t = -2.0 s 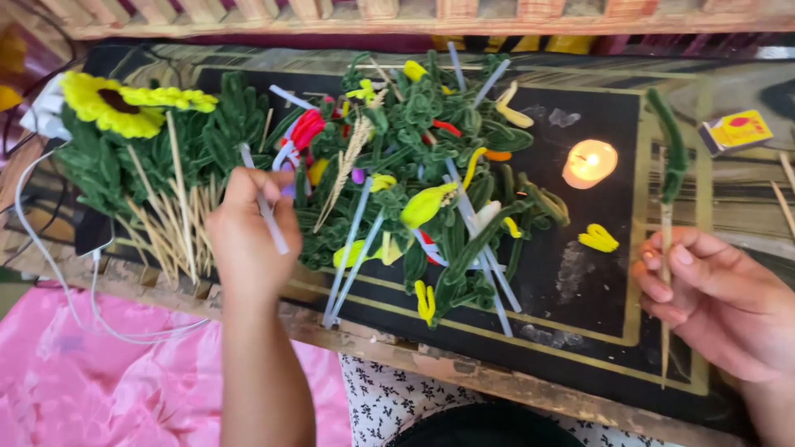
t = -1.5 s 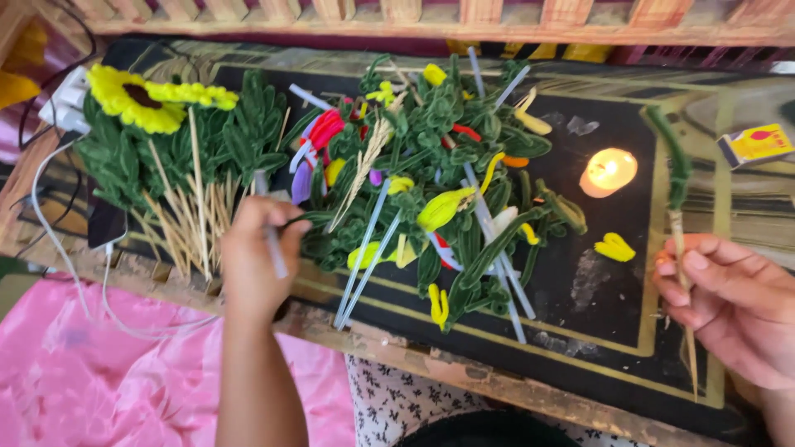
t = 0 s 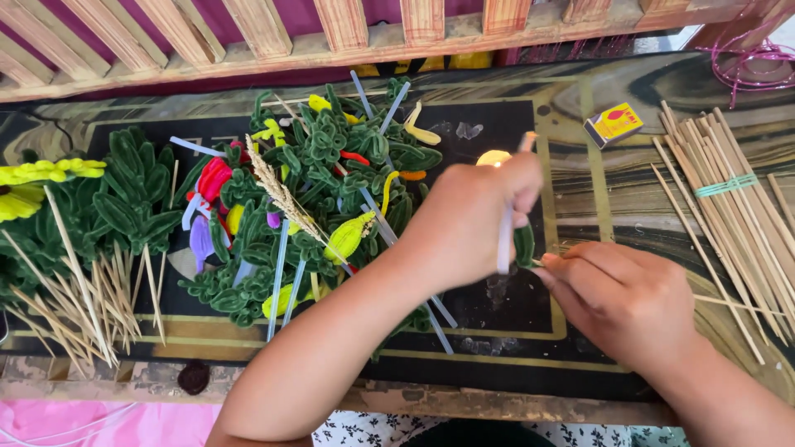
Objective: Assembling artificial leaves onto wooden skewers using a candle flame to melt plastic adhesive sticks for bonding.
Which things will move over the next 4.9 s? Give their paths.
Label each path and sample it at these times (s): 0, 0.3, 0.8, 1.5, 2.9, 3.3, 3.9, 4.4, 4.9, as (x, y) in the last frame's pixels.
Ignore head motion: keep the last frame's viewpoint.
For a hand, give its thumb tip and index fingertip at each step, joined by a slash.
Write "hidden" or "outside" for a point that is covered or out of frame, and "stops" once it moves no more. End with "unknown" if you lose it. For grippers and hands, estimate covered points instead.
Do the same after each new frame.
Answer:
translucent glue stick: (512, 209) (472, 211) (389, 233) (412, 217) (496, 289) (467, 208) (314, 159) (430, 161) (445, 176)
wooden skewer with green leaf tip: (584, 276) (585, 271) (581, 252) (626, 229) (634, 220) (664, 218) (663, 223) (593, 241) (583, 250)
green pipe-cleaner leaf: (523, 245) (507, 245) (527, 207) (589, 181) (624, 150) (679, 136) (674, 148) (596, 166) (585, 175)
left hand: (503, 246)/(517, 213) (480, 217)/(479, 206) (393, 240)/(405, 240) (429, 230)/(417, 211) (487, 324)/(502, 304) (443, 232)/(471, 218) (331, 231)/(345, 208) (397, 157)/(475, 125) (472, 174)/(487, 164)
right hand: (538, 268)/(553, 271) (540, 266)/(555, 269) (552, 250)/(571, 242) (608, 232)/(618, 221) (634, 215)/(644, 209) (666, 217)/(676, 208) (672, 219)/(670, 214) (591, 231)/(584, 216) (581, 238)/(578, 224)

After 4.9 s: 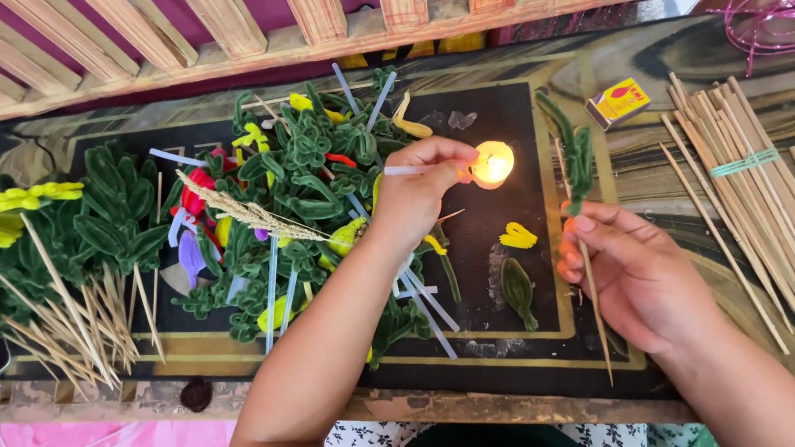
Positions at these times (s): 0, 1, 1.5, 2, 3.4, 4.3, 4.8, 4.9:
translucent glue stick: (432, 170) (445, 167) (444, 166) (445, 167) (503, 246) (502, 235) (522, 258) (480, 257)
wooden skewer with green leaf tip: (581, 242) (574, 244) (574, 243) (573, 245) (568, 253) (689, 184) (673, 173) (601, 210)
green pipe-cleaner leaf: (580, 161) (570, 165) (569, 164) (567, 165) (543, 176) (721, 87) (690, 93) (600, 139)
green pipe-cleaner leaf: (518, 292) (518, 292) (518, 292) (518, 292) (518, 292) (518, 292) (543, 293) (522, 275)
left hand: (460, 166)/(476, 155) (473, 164)/(463, 163) (473, 164)/(464, 162) (472, 164)/(463, 162) (518, 234)/(543, 239) (522, 246)/(568, 226) (511, 277)/(530, 276) (511, 265)/(536, 258)
right hand: (578, 230)/(574, 215) (571, 229)/(570, 218) (570, 229)/(569, 217) (569, 229)/(568, 217) (562, 234)/(558, 216) (696, 181)/(715, 167) (669, 186)/(675, 170) (604, 219)/(608, 196)

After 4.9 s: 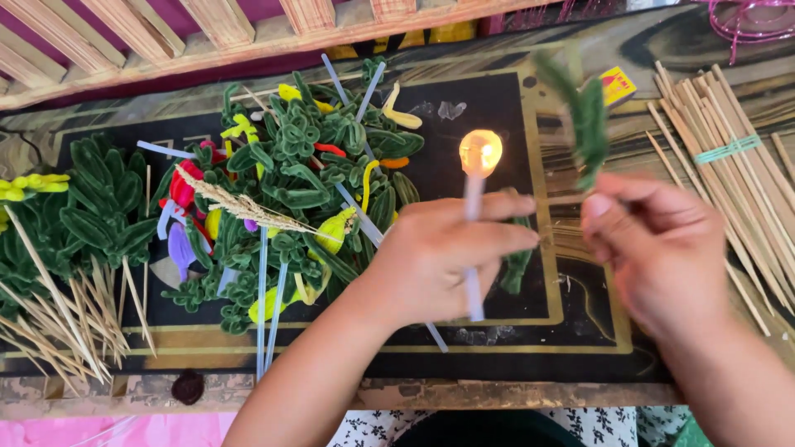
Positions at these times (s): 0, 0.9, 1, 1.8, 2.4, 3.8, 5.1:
translucent glue stick: (473, 246) (413, 199) (413, 199) (431, 211) (409, 199) (277, 183) (441, 170)
wooden skewer with green leaf tip: (594, 199) (555, 230) (555, 230) (561, 231) (572, 225) (603, 218) (611, 185)
green pipe-cleaner leaf: (593, 127) (535, 164) (532, 166) (540, 170) (549, 173) (586, 154) (608, 104)
green pipe-cleaner leaf: (515, 263) (491, 200) (490, 200) (493, 201) (510, 216) (537, 205) (572, 110)
left hand: (504, 254)/(529, 245) (498, 209)/(442, 209) (499, 207)/(442, 210) (511, 205)/(456, 222) (490, 201)/(435, 207) (347, 150)/(310, 175) (466, 165)/(460, 166)
right hand: (596, 207)/(600, 184) (552, 231)/(554, 216) (549, 230)/(551, 216) (537, 226)/(563, 232) (558, 218)/(567, 230) (580, 212)/(601, 207) (618, 191)/(616, 177)

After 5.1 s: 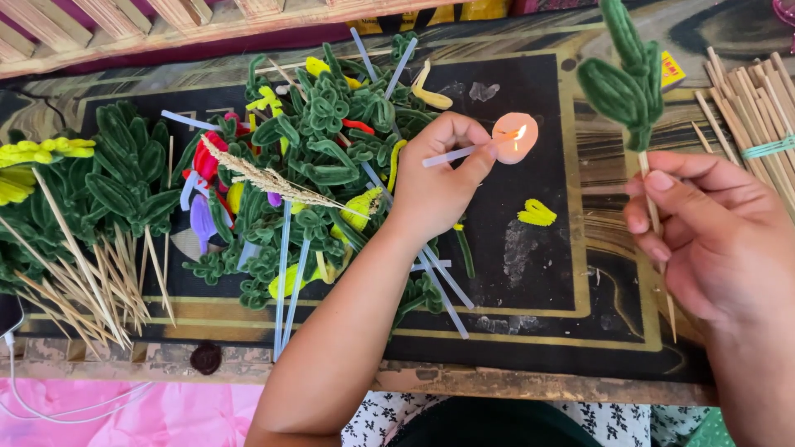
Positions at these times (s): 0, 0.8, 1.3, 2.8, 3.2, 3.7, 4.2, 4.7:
translucent glue stick: (466, 151) (467, 153) (469, 153) (532, 209) (540, 218) (539, 204) (426, 156) (427, 78)
wooden skewer with green leaf tip: (645, 174) (660, 161) (680, 158) (591, 189) (588, 186) (591, 184) (626, 171) (614, 174)
green pipe-cleaner leaf: (650, 87) (668, 84) (719, 56) (591, 93) (592, 90) (591, 92) (633, 64) (625, 75)
green pipe-cleaner leaf: (611, 92) (632, 80) (651, 72) (536, 114) (537, 111) (543, 100) (602, 73) (573, 86)
left hand: (492, 147)/(485, 148) (494, 148)/(488, 148) (493, 147)/(490, 147) (555, 198)/(571, 192) (563, 210)/(581, 206) (559, 196)/(570, 185) (467, 125)/(486, 81) (432, 119)/(439, 113)
right hand: (652, 181)/(652, 166) (657, 175)/(661, 169) (684, 163)/(672, 159) (601, 208)/(598, 191) (595, 210)/(592, 190) (602, 208)/(609, 199) (635, 208)/(655, 202) (622, 206)/(644, 197)

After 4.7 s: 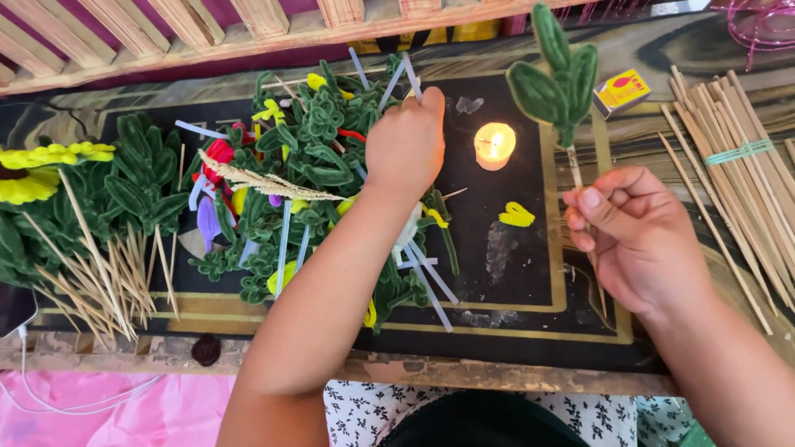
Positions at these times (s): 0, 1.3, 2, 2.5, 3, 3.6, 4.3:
translucent glue stick: (415, 89) (536, 127) (516, 137) (323, 152) (456, 147) (456, 152) (451, 154)
wooden skewer with green leaf tip: (575, 171) (545, 219) (546, 236) (598, 191) (615, 176) (623, 174) (616, 169)
green pipe-cleaner leaf: (580, 84) hidden hidden (541, 116) (594, 81) stops
green pipe-cleaner leaf: (537, 94) hidden hidden (517, 153) (555, 117) (559, 119) (557, 111)
green pipe-cleaner leaf: hidden (529, 193) (523, 204) (576, 143) (618, 119) (623, 124) (619, 116)
left hand: (420, 127)/(425, 121) (520, 188)/(524, 163) (485, 179)/(505, 170) (358, 114)/(397, 108) (481, 141)/(483, 130) (472, 148)/(467, 141) (468, 146)/(462, 148)
right hand: (584, 201)/(601, 191) (538, 228)/(543, 215) (535, 235)/(561, 245) (578, 197)/(599, 179) (616, 176)/(634, 162) (623, 177)/(638, 176) (618, 170)/(633, 166)

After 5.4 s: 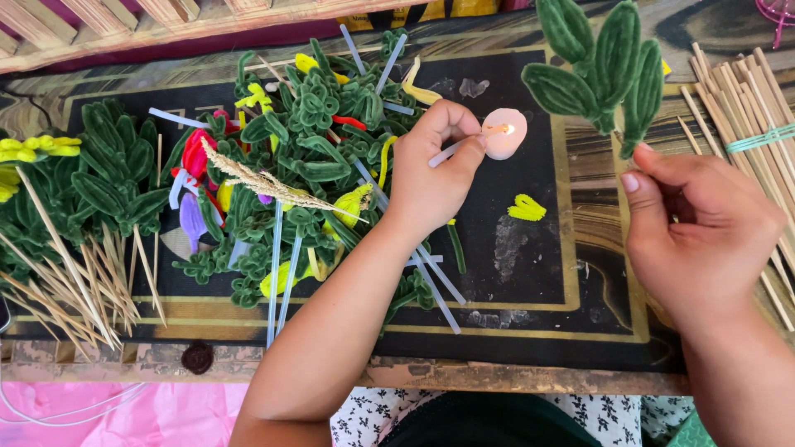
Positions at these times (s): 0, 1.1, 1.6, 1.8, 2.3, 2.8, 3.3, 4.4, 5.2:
translucent glue stick: (466, 144) (534, 214) (526, 230) (498, 267) (403, 128) (418, 132) (409, 151) (463, 161) (470, 169)
wooden skewer with green leaf tip: (629, 161) (586, 184) (580, 197) (619, 175) (664, 152) (661, 157) (600, 183) (584, 202) (596, 199)
green pipe-cleaner leaf: (616, 56) (559, 91) (538, 109) (587, 71) (677, 37) (677, 33) (583, 76) (551, 107) (546, 131)
green pipe-cleaner leaf: (562, 91) (517, 117) (506, 133) (542, 102) (618, 48) (604, 59) (528, 109) (500, 134) hidden
green pipe-cleaner leaf: (642, 96) (586, 123) (567, 142) (614, 111) (693, 75) (690, 78) (610, 116) (587, 136) (589, 152)
green pipe-cleaner leaf: hidden (417, 167) (417, 167) (417, 167) (437, 158) (454, 151) (489, 171) (535, 184) (537, 179)
left hand: (478, 141)/(475, 139) (546, 211)/(566, 204) (543, 234)/(559, 229) (516, 253)/(521, 252) (436, 176)/(421, 175) (438, 175)/(440, 153) (491, 181)/(439, 167) (522, 193)/(483, 188) (542, 186)/(491, 197)
right hand: (633, 169)/(640, 158) (596, 200)/(594, 176) (590, 212)/(593, 190) (620, 187)/(627, 166) (668, 166)/(681, 148) (665, 165)/(677, 149) (602, 198)/(608, 174) (592, 205)/(589, 193) (574, 195)/(606, 180)

